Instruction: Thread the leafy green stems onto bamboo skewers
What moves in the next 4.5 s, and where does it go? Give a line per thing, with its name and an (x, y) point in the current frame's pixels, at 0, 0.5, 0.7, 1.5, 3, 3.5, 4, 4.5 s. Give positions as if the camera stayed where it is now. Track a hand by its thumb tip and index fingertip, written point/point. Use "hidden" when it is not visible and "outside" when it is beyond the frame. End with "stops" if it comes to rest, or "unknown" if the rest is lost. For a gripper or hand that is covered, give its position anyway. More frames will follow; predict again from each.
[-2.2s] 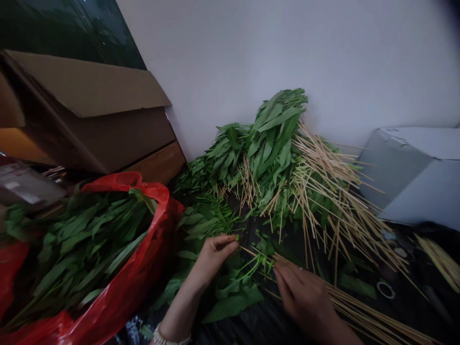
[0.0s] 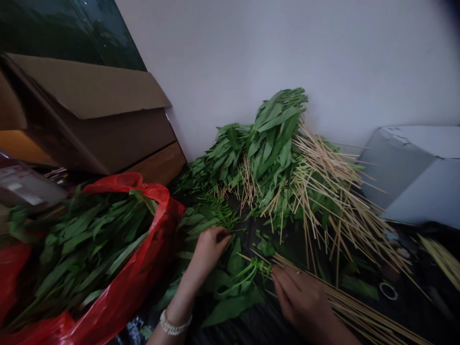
bamboo skewer with leafy stems: (267, 267) (269, 266) (272, 260) (271, 259) (268, 266) (265, 273) (267, 270) (269, 267)
leafy green stem: (227, 243) (229, 243) (232, 249) (235, 254) (245, 269) hidden hidden hidden
leafy green stem: hidden hidden hidden hidden hidden hidden (224, 265) (215, 251)
left hand: (231, 236)/(232, 237) (234, 236)/(234, 235) (240, 242)/(241, 238) (242, 247)/(242, 243) (254, 261)/(252, 261) (228, 244)/(230, 246) (230, 265)/(229, 264) (222, 239)/(225, 234)

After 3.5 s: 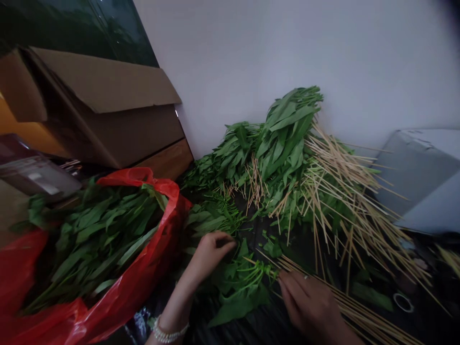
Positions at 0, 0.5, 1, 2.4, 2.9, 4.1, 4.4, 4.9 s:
leafy green stem: hidden (230, 263) (223, 248) (238, 259) (241, 265) hidden hidden hidden
left hand: (236, 242)/(237, 245) (236, 263)/(235, 262) (230, 236)/(233, 232) (247, 250)/(246, 250) (252, 254)/(250, 255) (256, 263)/(250, 262) (248, 255)/(250, 254) (247, 251)/(245, 248)
right hand: (284, 283)/(277, 276) (284, 280)/(277, 274) (286, 279)/(278, 272) (287, 279)/(278, 269) (289, 280)/(278, 271) (284, 293)/(275, 283) (284, 287)/(276, 279) (286, 279)/(278, 269)

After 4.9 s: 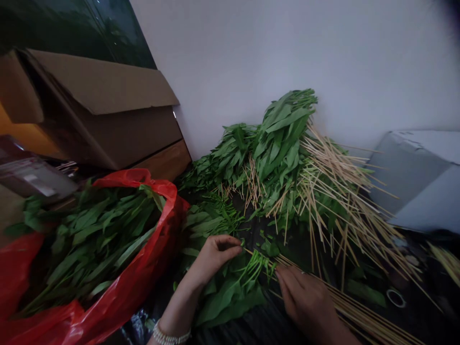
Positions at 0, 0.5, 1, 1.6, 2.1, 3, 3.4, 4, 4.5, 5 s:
leafy green stem: hidden hidden hidden hidden hidden (231, 214) (231, 233) (234, 259) (236, 261) (238, 263)
left hand: (244, 250)/(242, 248) (244, 251)/(242, 248) (246, 250)/(245, 250) (248, 254)/(246, 255) (233, 233)/(234, 239) (235, 205)/(236, 205) (236, 224)/(237, 219) (245, 247)/(242, 244) (247, 248)/(244, 247) (248, 251)/(246, 248)

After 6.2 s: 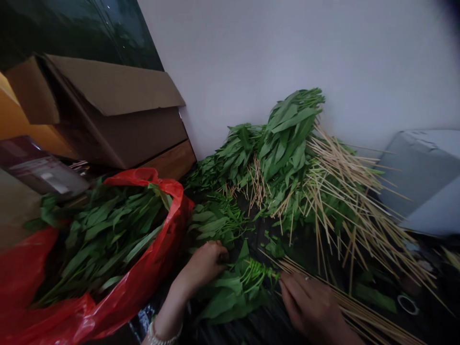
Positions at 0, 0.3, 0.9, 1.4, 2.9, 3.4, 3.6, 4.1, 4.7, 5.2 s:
bamboo skewer with leafy stems: (275, 276) (277, 273) (277, 270) (279, 265) (279, 265) (278, 266) (279, 265) (266, 240) (301, 181) (316, 73)
leafy green stem: (223, 261) (225, 247) (236, 252) (241, 256) (240, 258) (242, 261) (239, 256) hidden hidden hidden
left hand: (223, 265)/(228, 265) (230, 240)/(233, 241) (246, 245)/(240, 238) (249, 247)/(251, 241) (249, 245)/(250, 250) (255, 250)/(251, 257) (248, 243)/(245, 249) (229, 232)/(228, 198) (251, 233)/(252, 217) (247, 231)/(251, 225)
right hand: (285, 284)/(279, 279) (287, 282)/(279, 279) (287, 280)/(279, 276) (292, 279)/(280, 269) (290, 279)/(280, 270) (290, 279)/(279, 269) (289, 278)/(282, 264) (304, 275)/(295, 258) (343, 218)/(334, 211) (343, 107)/(334, 93)

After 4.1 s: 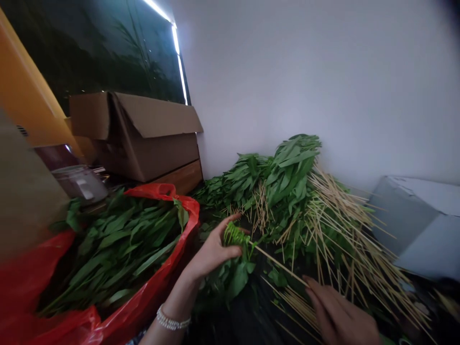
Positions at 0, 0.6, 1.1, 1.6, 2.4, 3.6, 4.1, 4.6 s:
bamboo skewer with leafy stems: (277, 263) (307, 211) (319, 134) (322, 164) hidden hidden hidden hidden
left hand: (245, 250)/(243, 219) (258, 256)/(259, 241) (255, 253)/(258, 249) (252, 256)/(257, 250) (249, 252)/(255, 250) (238, 243)/(238, 246) (250, 271)/(248, 270) (253, 268)/(254, 266)
right hand: (312, 301)/(303, 283) (344, 248)/(336, 240) (339, 159)/(332, 148) (323, 163)/(324, 156) unknown

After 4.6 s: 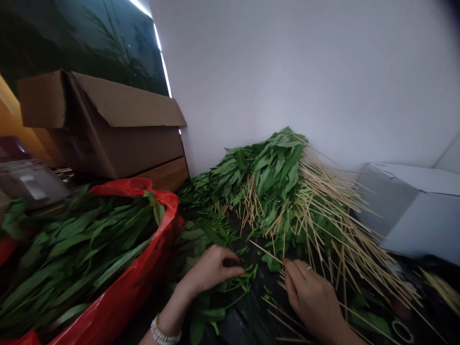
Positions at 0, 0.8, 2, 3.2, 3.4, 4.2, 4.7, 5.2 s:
bamboo skewer: (282, 263) (282, 265) (273, 264) (273, 267) (273, 268) (272, 268) (272, 271) (271, 274)
leafy green stem: hidden (228, 273) (225, 263) stops
left hand: (240, 264)/(242, 263) (238, 265)/(236, 266) (239, 245)/(241, 242) (241, 246)/(241, 246) (242, 247)/(242, 247) (242, 248)/(242, 247) (243, 251)/(244, 249) (241, 248)/(240, 252)
right hand: (291, 273)/(282, 267) (289, 273)/(283, 271) (286, 282)/(274, 262) (286, 283)/(272, 265) (285, 283)/(272, 265) (285, 284)/(271, 265) (285, 286)/(270, 267) (285, 290)/(269, 270)

